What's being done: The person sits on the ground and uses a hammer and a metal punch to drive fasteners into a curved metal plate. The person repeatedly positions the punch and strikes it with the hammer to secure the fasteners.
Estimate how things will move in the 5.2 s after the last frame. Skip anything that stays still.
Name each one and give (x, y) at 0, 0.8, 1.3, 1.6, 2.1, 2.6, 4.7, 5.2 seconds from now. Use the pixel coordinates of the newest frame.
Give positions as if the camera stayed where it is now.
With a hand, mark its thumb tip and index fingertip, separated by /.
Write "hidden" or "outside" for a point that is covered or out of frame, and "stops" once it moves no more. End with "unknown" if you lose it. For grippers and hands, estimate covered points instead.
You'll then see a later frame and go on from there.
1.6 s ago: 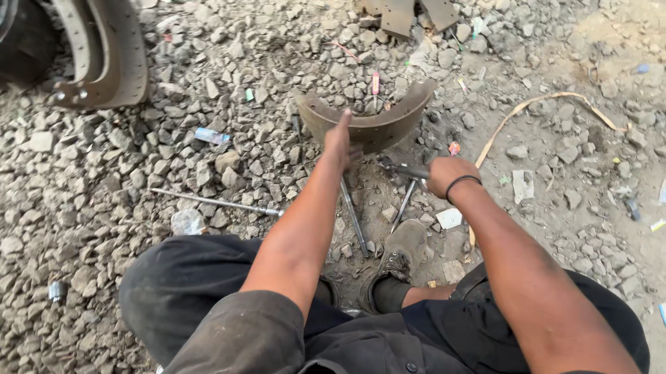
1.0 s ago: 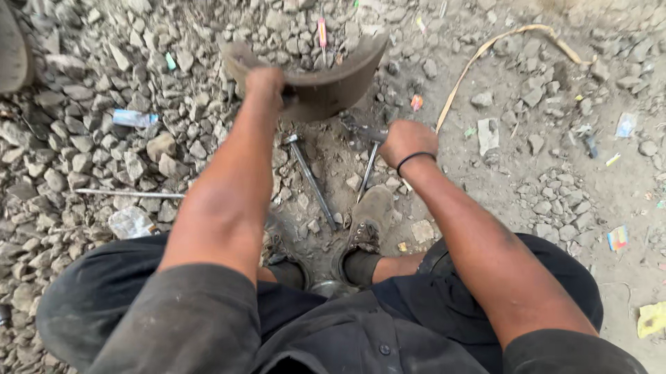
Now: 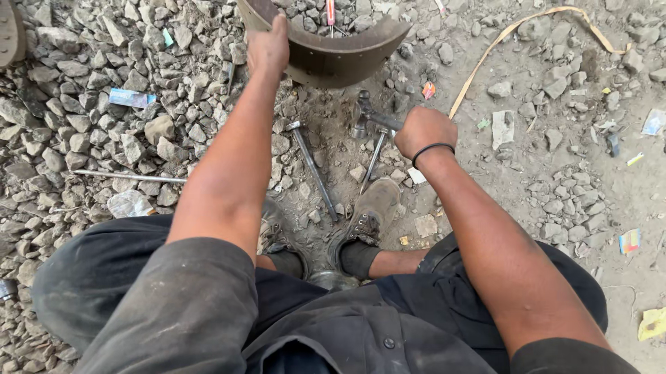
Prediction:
metal-handled hammer: (385, 121) (375, 123) (374, 138) (360, 109) (440, 27) (363, 105) hidden (373, 78)
long bolt-like metal punch: (315, 170) (309, 154) (304, 110) (305, 99) (306, 105) (307, 110) (343, 106) (341, 106)
left hand: (281, 9)/(258, 31) (325, 170)/(318, 173) (310, 121)/(304, 130) (311, 111)/(306, 119) (317, 121)/(312, 123) (318, 123)/(311, 128) (356, 125)/(349, 131) (355, 118)/(347, 124)
right hand: (407, 135)/(413, 133) (375, 146)/(380, 147) (353, 138)/(358, 145) (346, 127)/(355, 135) (422, 47)/(403, 51) (350, 124)/(367, 134) outside/(549, 1) (363, 105)/(380, 110)

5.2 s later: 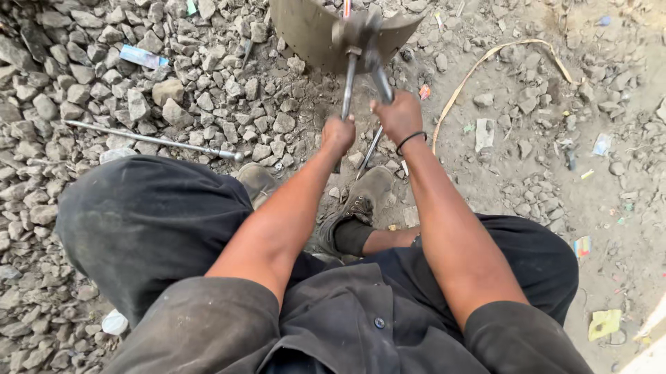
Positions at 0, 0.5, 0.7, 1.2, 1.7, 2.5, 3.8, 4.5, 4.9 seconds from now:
curved metal plate (brake shoe): (333, 46) (333, 46) (333, 46) (333, 46) (343, 46) (319, 65) stops
metal-handled hammer: (379, 75) (441, 78) (390, 126) (387, 134) (386, 128) (384, 129) (418, 75) (597, 22) (385, 115)
long bolt-like metal punch: (348, 96) (348, 99) (342, 125) (336, 146) (328, 152) (328, 152) (364, 124) (366, 125) (365, 130)
left hand: (352, 116)/(344, 123) (352, 128)/(345, 133) (345, 135)/(334, 143) (333, 163)/(320, 164) (331, 24)/(299, 46) (279, 23)/(280, 43) (367, 138)/(364, 153) (376, 148)/(372, 160) (366, 152)/(362, 169)
right hand: (367, 98)/(381, 105) (424, 60)/(423, 47) (381, 137)/(392, 137) (409, 145)/(408, 147) (395, 133)/(405, 132) (393, 128)/(410, 129) (401, 97)/(406, 111) (576, 21)/(531, 39) (386, 137)/(393, 139)

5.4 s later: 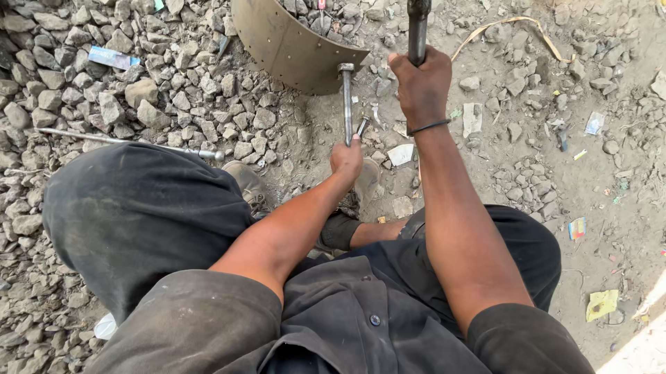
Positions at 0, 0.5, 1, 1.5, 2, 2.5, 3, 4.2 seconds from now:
curved metal plate (brake shoe): (291, 58) (291, 58) (291, 58) (291, 58) (291, 58) (288, 53) (322, 35) (328, 64)
metal-handled hammer: (417, 31) (551, 35) (385, 110) (385, 106) (416, 124) (423, 146) (417, 140) (414, 136)
long bolt-like metal punch: (348, 112) (349, 116) (328, 132) (327, 152) (320, 170) stops
left hand: (358, 135)/(353, 148) (359, 140)/(357, 155) (339, 142)/(333, 153) (323, 172)/(321, 178) (326, 110)/(317, 123) (264, 62)/(280, 68) (305, 50)/(298, 63) (309, 81)/(295, 78)
right hand: (392, 57)/(401, 74) (477, 28)/(475, 53) (386, 126)/(395, 126) (393, 123)/(406, 123) (438, 127)/(438, 135) (435, 142)/(438, 141) (419, 122)/(424, 121) (417, 113)/(420, 114)

